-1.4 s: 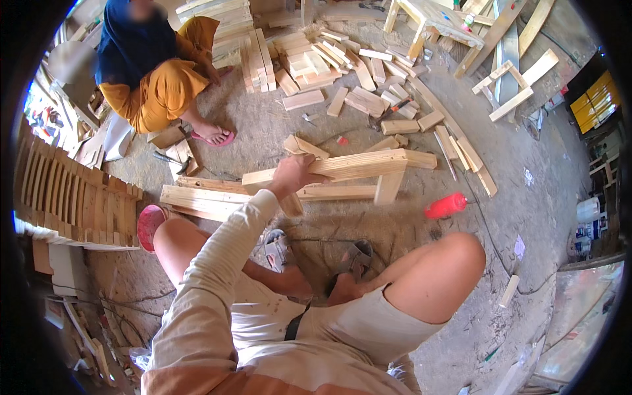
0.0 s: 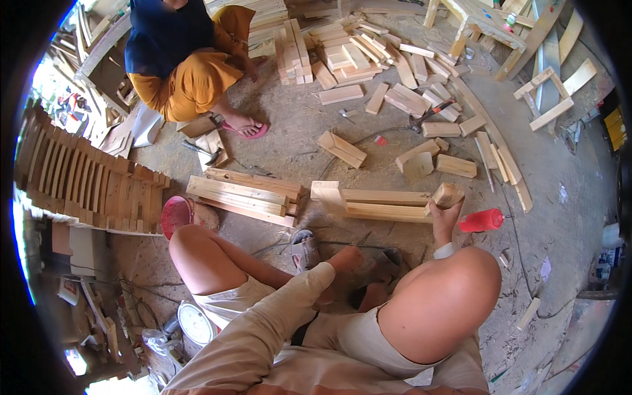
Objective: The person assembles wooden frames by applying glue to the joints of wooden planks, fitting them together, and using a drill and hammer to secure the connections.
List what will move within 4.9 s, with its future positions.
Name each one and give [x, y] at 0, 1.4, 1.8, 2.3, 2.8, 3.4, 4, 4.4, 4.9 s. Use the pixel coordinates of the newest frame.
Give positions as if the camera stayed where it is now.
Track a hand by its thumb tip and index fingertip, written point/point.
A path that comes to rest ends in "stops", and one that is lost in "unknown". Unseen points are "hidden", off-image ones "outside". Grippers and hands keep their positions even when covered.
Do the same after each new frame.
red glue bottle: [481, 221] [481, 221] [481, 221] [481, 221] [481, 221] [481, 221] [490, 219] [487, 229] [540, 181]
left hand: [364, 265]/[361, 264] [347, 211]/[341, 180] [400, 251]/[410, 220] [359, 214]/[357, 181] [377, 267]/[378, 260] [345, 268]/[345, 259] [336, 262]/[327, 254] [339, 256]/[332, 249] [368, 225]/[367, 199]
right hand: [433, 201]/[458, 189] [391, 240]/[397, 210] [453, 201]/[480, 189] [462, 227]/[473, 228] [460, 277]/[451, 274] [434, 260]/[425, 260] [462, 227]/[468, 221] [492, 234]/[496, 232] [534, 193]/[532, 174]

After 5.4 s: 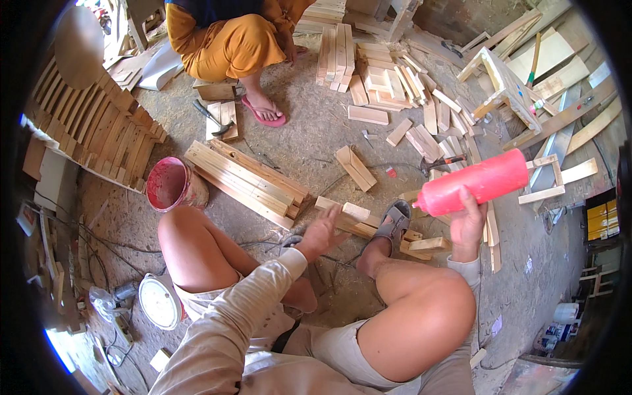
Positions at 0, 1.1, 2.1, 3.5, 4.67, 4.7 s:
red glue bottle: [473, 184] [402, 167] [398, 175] [485, 238] [453, 275] [452, 274]
wooden plank with drilled holes: [245, 172] [245, 172] [245, 172] [245, 172] [260, 180] [259, 179]
left hand: [346, 235]/[333, 203] [354, 240]/[339, 208] [354, 240]/[340, 207] [339, 239]/[327, 207] [316, 211]/[321, 200] [315, 210]/[320, 200]
right hand: [465, 190]/[474, 168] [388, 180]/[395, 161] [381, 187]/[389, 177] [474, 236]/[486, 231] [453, 271]/[453, 271] [452, 270]/[452, 270]

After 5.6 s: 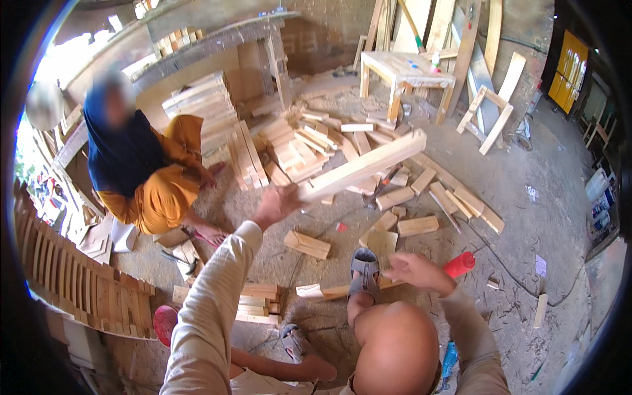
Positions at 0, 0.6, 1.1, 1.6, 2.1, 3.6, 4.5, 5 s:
wooden plank with drilled holes: [351, 172] [429, 165] [403, 201] [339, 262] [342, 267] stops
left hand: [301, 204]/[298, 191] [367, 292]/[370, 258] [279, 301]/[275, 294] [300, 296]/[292, 293] [307, 290]/[298, 287] [305, 288]/[299, 287] [307, 288]/[299, 275] [306, 289]/[296, 271]
right hand: [386, 269]/[389, 256] [416, 174]/[416, 172] [429, 226]/[425, 201] [381, 269]/[377, 237] [378, 273]/[370, 247] stops

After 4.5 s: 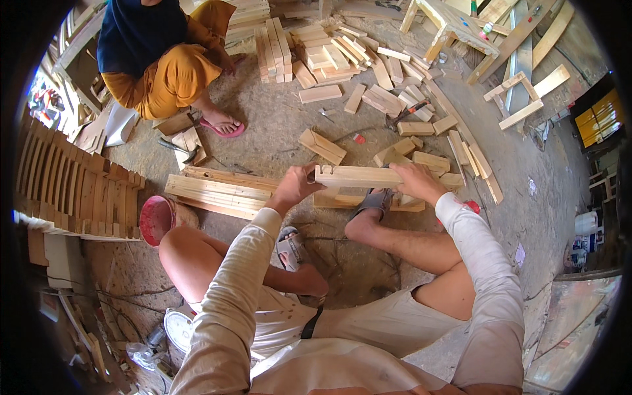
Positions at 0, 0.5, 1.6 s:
left hand: [325, 186]/[319, 171] [324, 188]/[316, 167] [314, 193]/[311, 183]

